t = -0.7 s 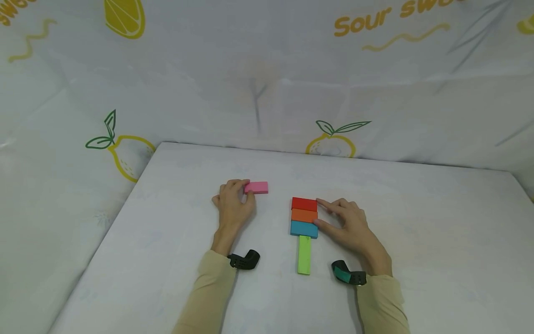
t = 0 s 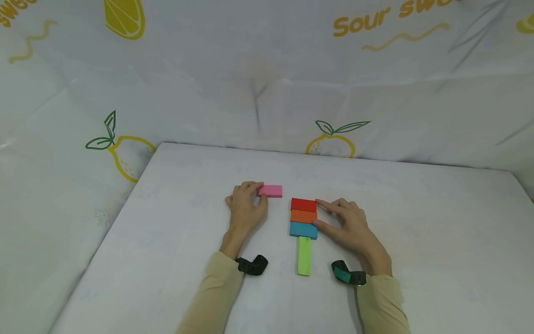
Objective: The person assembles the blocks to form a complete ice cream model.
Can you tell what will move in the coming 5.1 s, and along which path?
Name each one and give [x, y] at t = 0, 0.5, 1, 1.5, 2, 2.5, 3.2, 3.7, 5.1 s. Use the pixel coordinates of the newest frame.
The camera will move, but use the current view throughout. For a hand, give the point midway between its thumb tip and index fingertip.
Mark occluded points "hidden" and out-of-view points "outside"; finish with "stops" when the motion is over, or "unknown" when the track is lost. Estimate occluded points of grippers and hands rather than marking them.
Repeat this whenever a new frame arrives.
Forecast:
pink rectangular block: [270, 191] [276, 193] [280, 193] [280, 193] [280, 193] [286, 194] [290, 195] [290, 195] [299, 195]
left hand: [270, 190] [276, 191] [279, 191] [279, 191] [280, 191] [284, 193] [287, 193] [286, 193] [294, 194]

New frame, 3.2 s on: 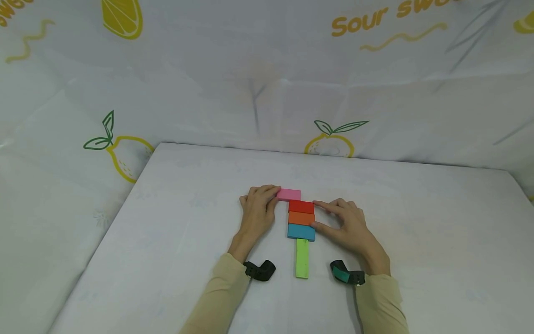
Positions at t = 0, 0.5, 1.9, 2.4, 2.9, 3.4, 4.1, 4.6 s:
pink rectangular block: [289, 195] [289, 195] [298, 195] stops
left hand: [285, 193] [285, 193] [292, 194] [293, 194] stops

